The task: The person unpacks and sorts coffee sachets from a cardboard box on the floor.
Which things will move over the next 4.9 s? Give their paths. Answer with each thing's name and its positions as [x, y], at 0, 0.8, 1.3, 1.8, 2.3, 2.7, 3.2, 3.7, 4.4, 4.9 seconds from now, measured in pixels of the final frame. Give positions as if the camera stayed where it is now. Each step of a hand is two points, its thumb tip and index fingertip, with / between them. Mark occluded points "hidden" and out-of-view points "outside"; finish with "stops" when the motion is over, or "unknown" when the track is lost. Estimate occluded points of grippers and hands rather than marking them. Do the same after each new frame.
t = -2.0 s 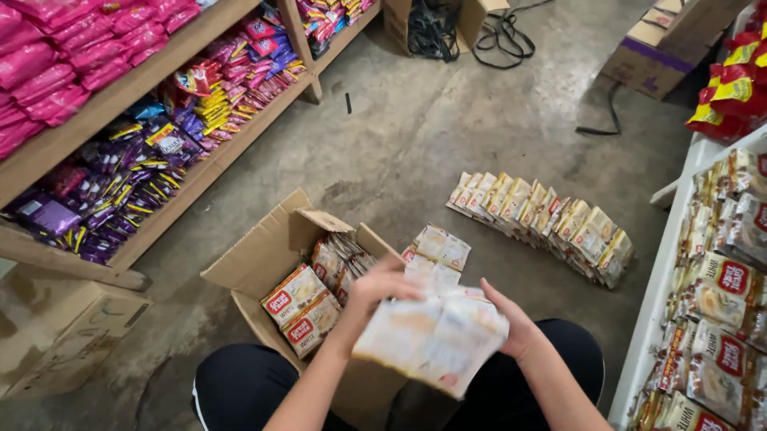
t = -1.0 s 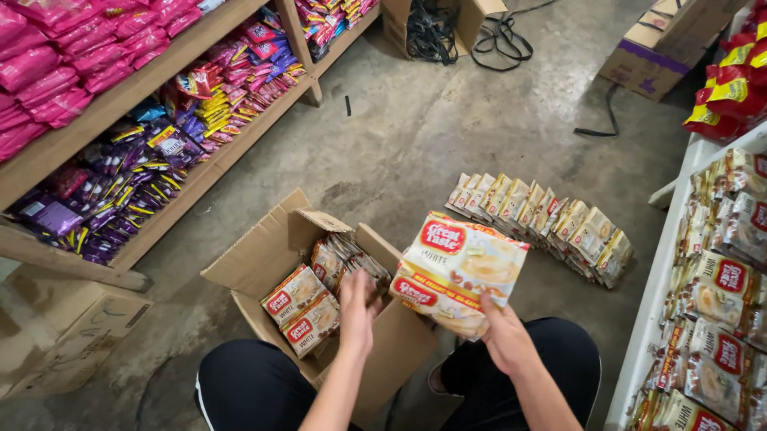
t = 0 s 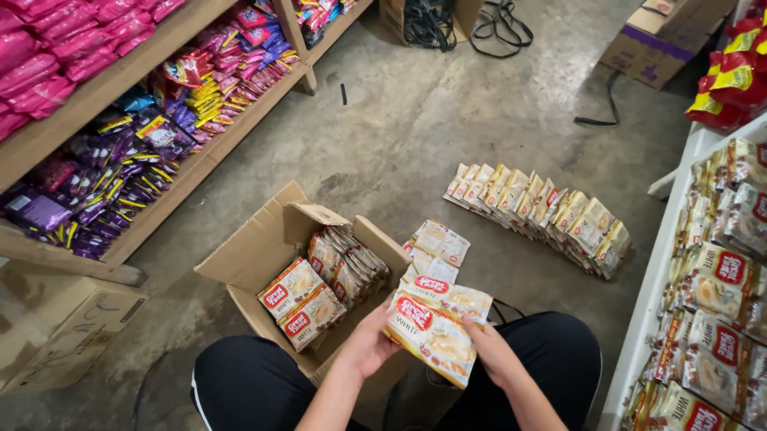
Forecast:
strip of Great Taste White coffee sachets: [436, 321] [434, 291] [432, 322] [454, 305] [430, 306] [425, 370] [461, 358] [446, 345] stops
left hand: [386, 302]/[409, 298] [365, 324]/[370, 302] [410, 318]/[397, 287] [421, 299]/[412, 284] [396, 290]/[381, 269] [362, 314]/[396, 330] [403, 307]/[434, 307] [395, 313]/[422, 322] [394, 360]/[419, 327] [394, 375]/[420, 325]
right hand: [465, 315]/[452, 316] [467, 294]/[454, 281] [459, 313]/[457, 299] [489, 318]/[492, 289] [447, 324]/[447, 303] [459, 356]/[451, 337] [485, 330]/[460, 322] [472, 337]/[454, 338] [475, 325]/[455, 329] [482, 313]/[493, 272]

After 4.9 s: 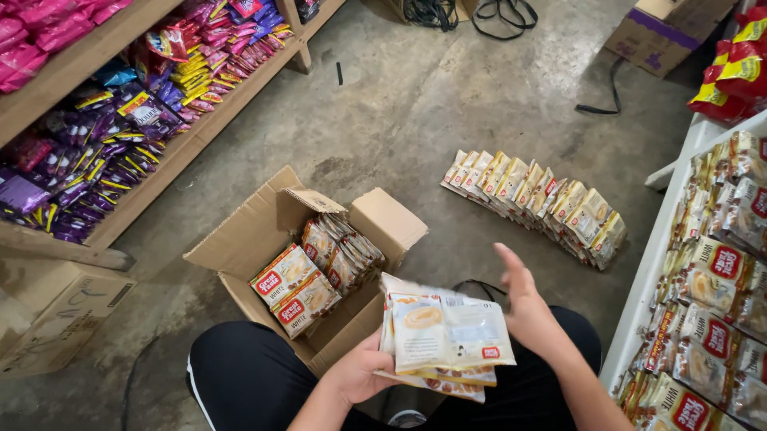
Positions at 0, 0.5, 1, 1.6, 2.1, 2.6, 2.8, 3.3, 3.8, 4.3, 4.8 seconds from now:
strip of Great Taste White coffee sachets: [443, 336] [437, 332] [430, 321] [440, 307] [448, 320] [398, 300] [393, 338] [315, 287] [298, 279] stops
left hand: [391, 371]/[418, 320] [391, 370]/[416, 320] [386, 390]/[406, 319] [409, 359]/[395, 295] [414, 342]/[388, 301] [361, 302]/[346, 286] [358, 323]/[348, 315] [269, 278]/[243, 290] [373, 278]/[352, 266] [544, 243]/[527, 216] [523, 267]/[520, 265]
right hand: [482, 309]/[495, 268] [492, 284]/[487, 300] [476, 282]/[443, 288] [474, 336]/[472, 295] [503, 350]/[510, 303] [455, 336]/[466, 283] [429, 333]/[435, 309] [348, 303]/[360, 277] [405, 312]/[399, 294] [562, 233]/[558, 225] [579, 218]/[579, 222]

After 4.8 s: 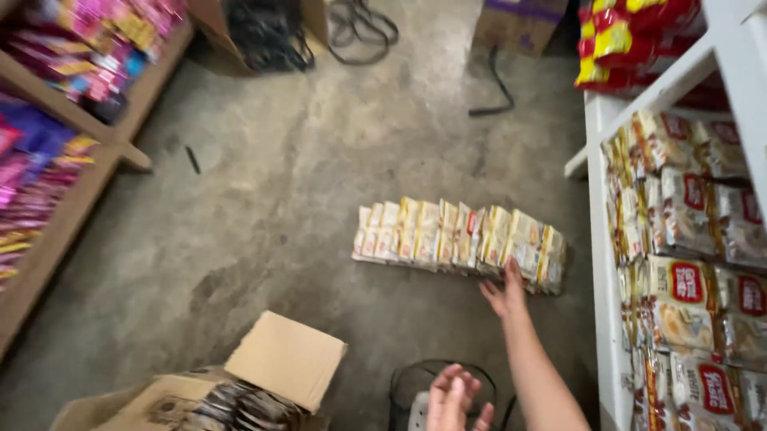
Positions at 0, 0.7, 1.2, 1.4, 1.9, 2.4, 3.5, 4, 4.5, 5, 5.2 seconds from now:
strip of Great Taste White coffee sachets: [542, 256] [534, 241] [492, 280] [510, 297] outside outside outside hidden outside [431, 428] [481, 426]
left hand: [461, 380]/[458, 371] [465, 365]/[468, 358] [436, 359]/[440, 351] [440, 409]/[419, 368] outside outside outside outside unknown
right hand: [507, 261]/[509, 258] [524, 253]/[526, 251] [493, 300]/[487, 298] [489, 323]/[473, 320] outside outside [462, 426]/[459, 415] outside [346, 426]/[318, 413] [538, 340]/[521, 315] [593, 395]/[593, 334]

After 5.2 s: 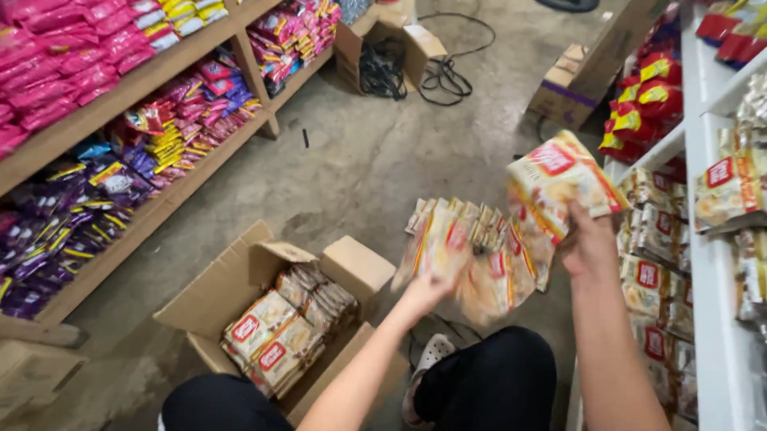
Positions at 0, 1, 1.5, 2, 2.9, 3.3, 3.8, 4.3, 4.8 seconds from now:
strip of Great Taste White coffee sachets: [515, 233] [395, 289] [417, 288] [390, 317] [435, 327] [427, 342] [432, 328] [435, 348] [428, 328]
left hand: [449, 279]/[445, 268] [360, 281]/[361, 253] [356, 298]/[363, 281] [360, 302]/[407, 301] [369, 302]/[420, 305] [389, 342]/[414, 323] [395, 356]/[395, 319] [414, 375]/[390, 319] [410, 343]/[385, 311]
right hand: [573, 205]/[577, 185] [435, 386]/[417, 353] [451, 296]/[445, 278] [435, 324]/[430, 284] [455, 280]/[450, 270] [472, 304]/[437, 318] [452, 336]/[447, 311] [476, 327]/[465, 313] [473, 367]/[472, 289]

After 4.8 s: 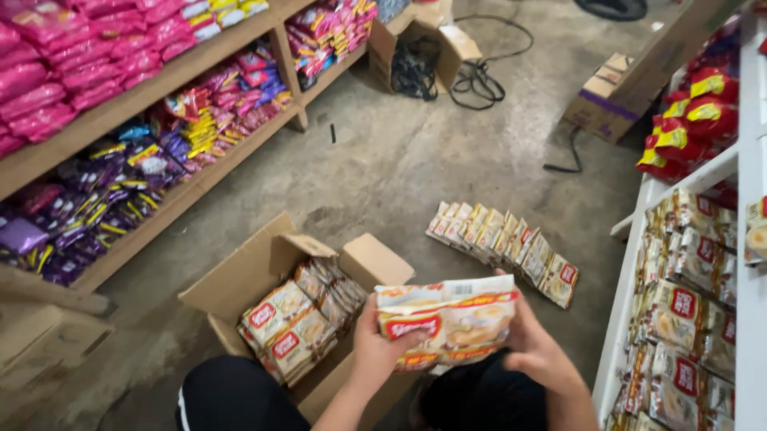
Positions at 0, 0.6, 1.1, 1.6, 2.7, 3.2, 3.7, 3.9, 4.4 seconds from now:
strip of Great Taste White coffee sachets: [446, 321] [507, 301] [493, 348] [466, 343] [464, 342] [390, 320] [369, 368] [329, 342] [280, 313]
left hand: [427, 334]/[404, 300] [364, 294]/[387, 309] [418, 330]/[444, 325] [434, 341]/[451, 323] [439, 391]/[413, 312] [342, 324]/[360, 307] [336, 357]/[321, 351] [297, 335]/[269, 335] [298, 327]/[280, 320]
right hand: [489, 365]/[495, 286] [514, 313]/[518, 298] [533, 354]/[518, 330] [491, 323]/[502, 304] [508, 338]/[530, 300] [493, 363]/[469, 304] [402, 373]/[416, 352] [360, 359]/[377, 338] [354, 369]/[352, 360]

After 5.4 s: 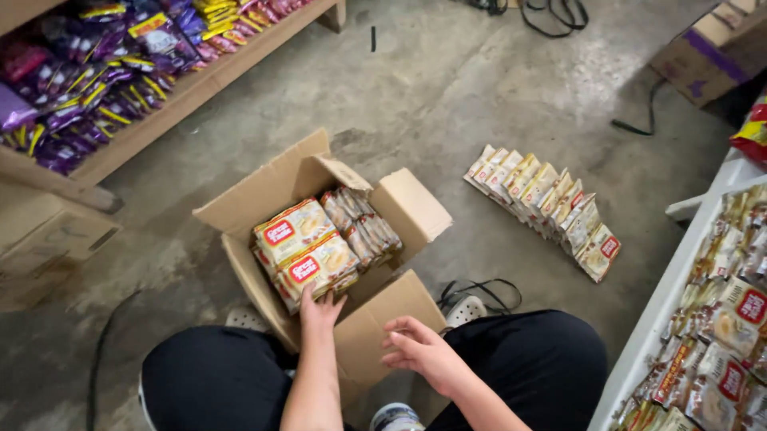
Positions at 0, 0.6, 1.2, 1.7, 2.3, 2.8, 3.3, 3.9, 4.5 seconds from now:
open cardboard box of coffee sachets: [330, 254] [334, 253] [322, 255] [333, 248] [345, 232] [327, 250] [332, 247] [337, 276] [343, 283]
left hand: [311, 283]/[317, 281] [400, 326]/[378, 285] [360, 324]/[364, 299] [398, 292]/[418, 250] [405, 281]/[410, 258] [406, 275]/[407, 253] [408, 279]/[416, 253] outside outside
right hand: [397, 338]/[389, 331] [445, 218]/[457, 202] [406, 261]/[409, 250] [415, 275]/[408, 258] [446, 328]/[434, 317] [412, 288]/[415, 295] [400, 260]/[397, 260] [419, 259]/[417, 235] [431, 267]/[430, 246]

